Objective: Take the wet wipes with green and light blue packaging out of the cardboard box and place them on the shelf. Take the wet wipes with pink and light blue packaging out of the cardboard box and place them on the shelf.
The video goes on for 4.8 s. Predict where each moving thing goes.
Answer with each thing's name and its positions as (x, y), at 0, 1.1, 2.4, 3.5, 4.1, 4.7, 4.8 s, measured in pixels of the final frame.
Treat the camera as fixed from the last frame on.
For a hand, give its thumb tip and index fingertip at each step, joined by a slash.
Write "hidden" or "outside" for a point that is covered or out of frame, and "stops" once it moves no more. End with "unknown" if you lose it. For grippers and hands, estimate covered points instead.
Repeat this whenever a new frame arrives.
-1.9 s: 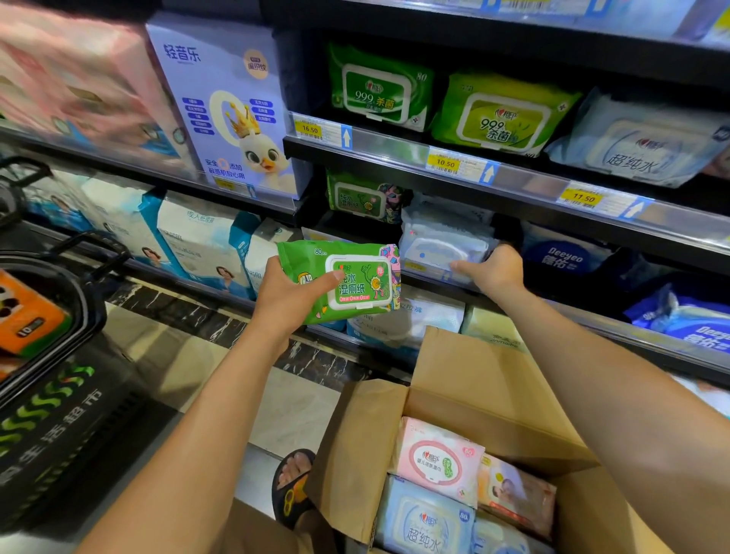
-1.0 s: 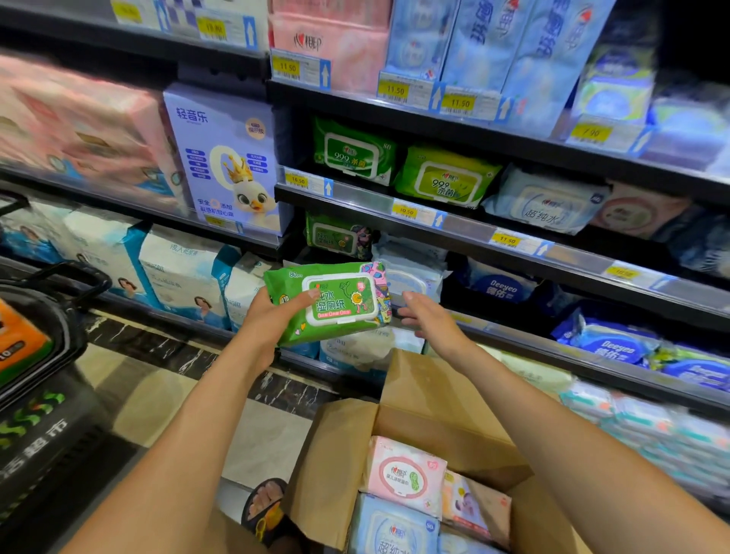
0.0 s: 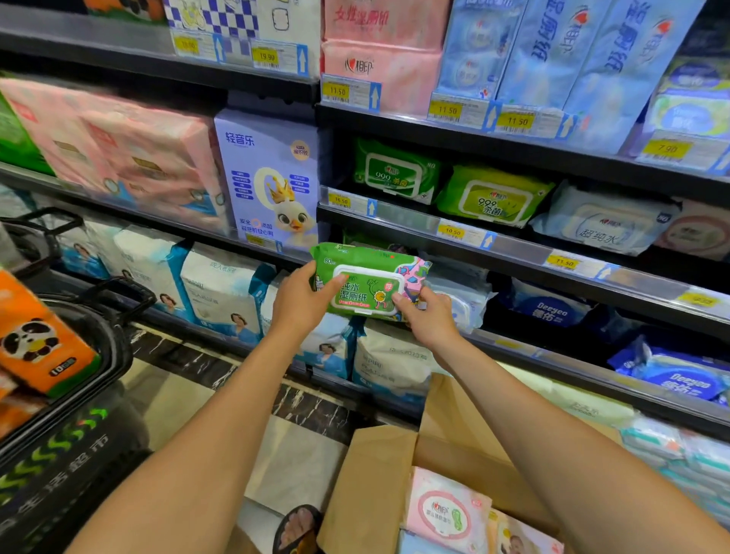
light blue pure water wet wipes pack: (422, 547) (422, 547) (422, 547) (422, 547) (422, 547) outside outside
left hand: (344, 274)/(337, 273) (347, 277)/(343, 265) (396, 381)/(395, 337) outside/(444, 519) (433, 508)/(422, 499) (416, 492)/(421, 503) (416, 491)/(425, 501)
right hand: (396, 294)/(397, 290) (388, 305)/(396, 298) (446, 396)/(456, 353) outside outside outside outside

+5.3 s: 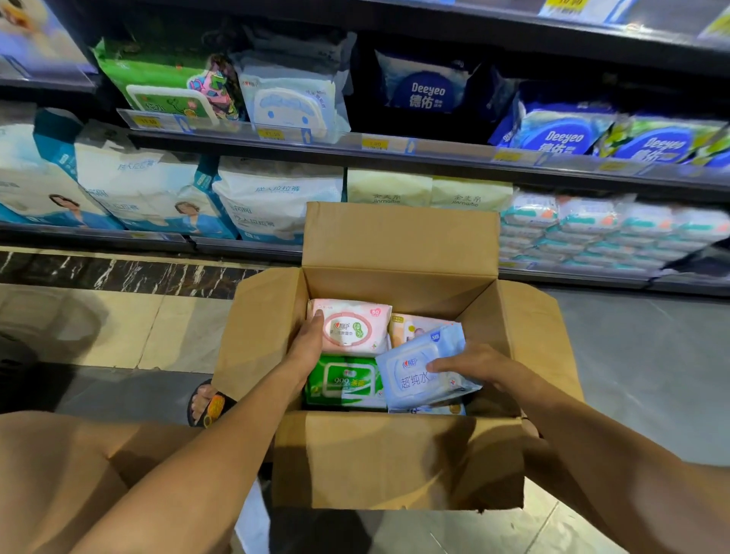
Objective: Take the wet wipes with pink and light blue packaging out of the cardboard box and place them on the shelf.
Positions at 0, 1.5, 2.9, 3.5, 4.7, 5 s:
light blue pure water wet wipes pack: (427, 367) (431, 371) (494, 281) (632, 118) outside outside
pink wet wipes pack with oval lid: (350, 327) (369, 341) (322, 240) (242, 95) (338, 88) (362, 106)
left hand: (321, 313)/(328, 318) (366, 340)/(354, 345) (311, 246)/(286, 219) (200, 90)/(190, 48) (315, 67)/(310, 84) (336, 91)/(327, 86)
right hand: (425, 373)/(441, 365) (431, 371)/(459, 363) (492, 284)/(525, 273) (634, 125)/(651, 120) outside outside

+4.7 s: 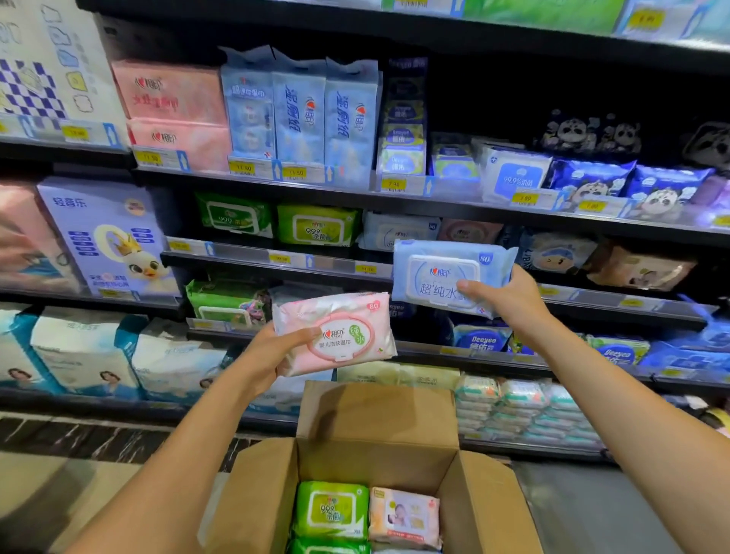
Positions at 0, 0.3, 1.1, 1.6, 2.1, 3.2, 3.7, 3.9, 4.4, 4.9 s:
light blue pure water wet wipes pack: (452, 276) (441, 252) (405, 237) (409, 243) (407, 245) (403, 249) stops
pink wet wipes pack with oval lid: (334, 331) (348, 330) (358, 327) (355, 326) (352, 327) (382, 331) (450, 327) (493, 318) (543, 283) (530, 251)
left hand: (325, 335)/(319, 327) (333, 330)/(328, 323) (343, 329)/(338, 318) (340, 329)/(333, 318) (341, 328)/(333, 320) (370, 337)/(357, 321) (434, 331)/(416, 300) (475, 319)/(442, 284) (516, 294)/(497, 272) (485, 276)/(486, 242)
right hand: (461, 285)/(473, 267) (450, 268)/(467, 242) (419, 263)/(434, 221) (422, 258)/(440, 239) (424, 254)/(445, 253) (453, 301)/(466, 273) (484, 345)/(492, 309) (521, 342)/(530, 316) (559, 308)/(575, 285) (540, 279)/(561, 247)

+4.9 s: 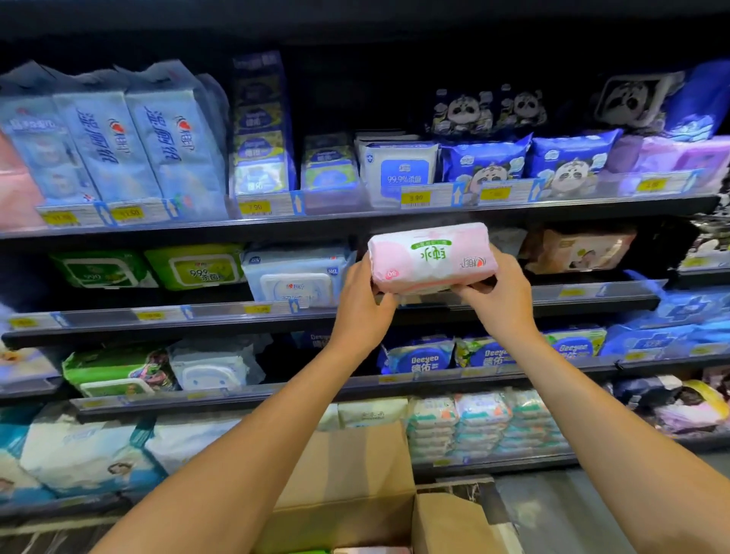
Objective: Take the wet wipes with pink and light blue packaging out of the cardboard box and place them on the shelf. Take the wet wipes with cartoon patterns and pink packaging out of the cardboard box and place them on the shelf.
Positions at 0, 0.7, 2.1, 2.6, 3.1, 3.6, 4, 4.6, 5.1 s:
pink wet wipes pack with oval lid: (431, 259) (421, 256) (409, 255) stops
left hand: (387, 298)/(383, 256) (371, 301)/(366, 243) (387, 313)/(388, 277) (360, 347)/(365, 297) (355, 352)/(367, 303) (329, 373)/(340, 315) (286, 459)/(302, 390) outside/(264, 516) outside
right hand: (454, 288)/(471, 247) (440, 277)/(459, 248) (403, 284)/(399, 284) (370, 277)/(386, 281) (366, 278)/(384, 280) (374, 336)/(389, 294) (351, 424)/(368, 365) (332, 553)/(347, 489) outside

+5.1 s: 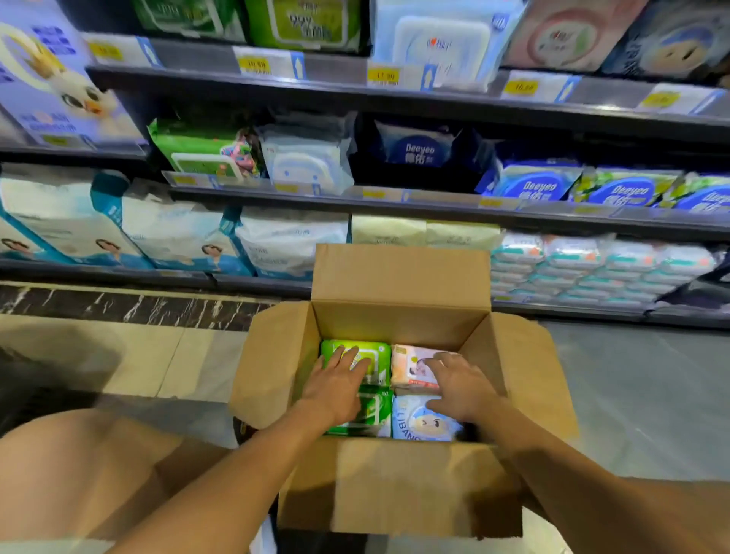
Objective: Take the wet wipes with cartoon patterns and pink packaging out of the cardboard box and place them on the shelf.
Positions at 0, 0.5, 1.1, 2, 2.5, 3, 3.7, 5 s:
blue wet wipes pack with winking cartoon face: (427, 418) (427, 418) (420, 412) (399, 402) (353, 391) (352, 384) (352, 382) (281, 332)
peach-pink wet wipes pack with baby picture: (420, 367) (420, 367) (420, 367) (423, 367) (425, 367) (421, 371) (425, 375) (357, 388)
left hand: (355, 398)/(367, 355) (367, 418)/(372, 380) (370, 415)/(368, 382) (400, 397)/(393, 386) (361, 388)/(336, 377) (355, 384)/(330, 378) (356, 380)/(329, 373) (281, 329)/(272, 317)
right hand: (424, 402)/(426, 358) (430, 441)/(417, 394) (430, 436)/(419, 395) (404, 424)/(390, 351) (442, 397)/(445, 353) (432, 393)/(438, 343) (433, 395)/(437, 353) (364, 414)/(367, 370)

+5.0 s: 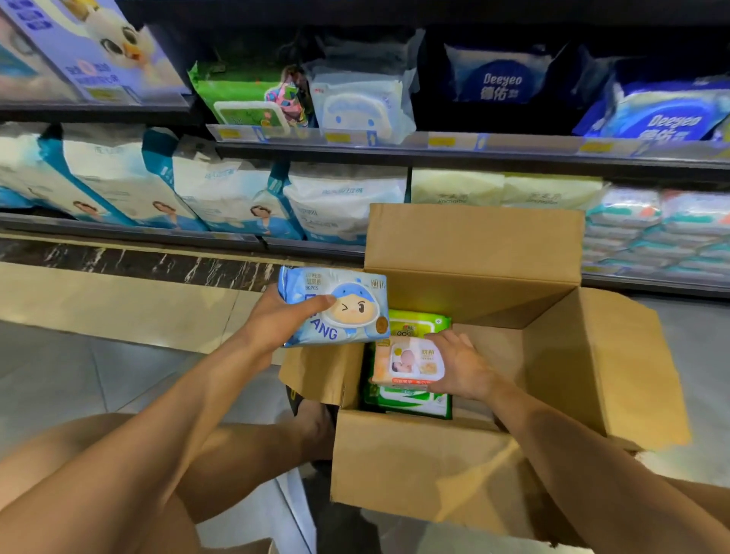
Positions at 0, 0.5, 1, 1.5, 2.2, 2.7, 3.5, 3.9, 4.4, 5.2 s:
blue wet wipes pack with winking cartoon face: (334, 305) (331, 287) (332, 287) (335, 275) (359, 250) (424, 187) outside outside outside outside
peach-pink wet wipes pack with baby picture: (411, 361) (422, 370) (418, 367) (432, 355) (524, 268) (645, 210) outside outside outside outside
left hand: (334, 301)/(324, 287) (329, 278)/(320, 271) (331, 276)/(320, 270) (332, 265)/(322, 256) (352, 237)/(335, 223) (413, 167)/(385, 143) outside outside outside outside
right hand: (421, 393)/(424, 344) (435, 377)/(461, 339) (425, 377)/(438, 370) (436, 364)/(444, 359) (545, 289)/(556, 272) outside/(712, 216) outside outside outside outside

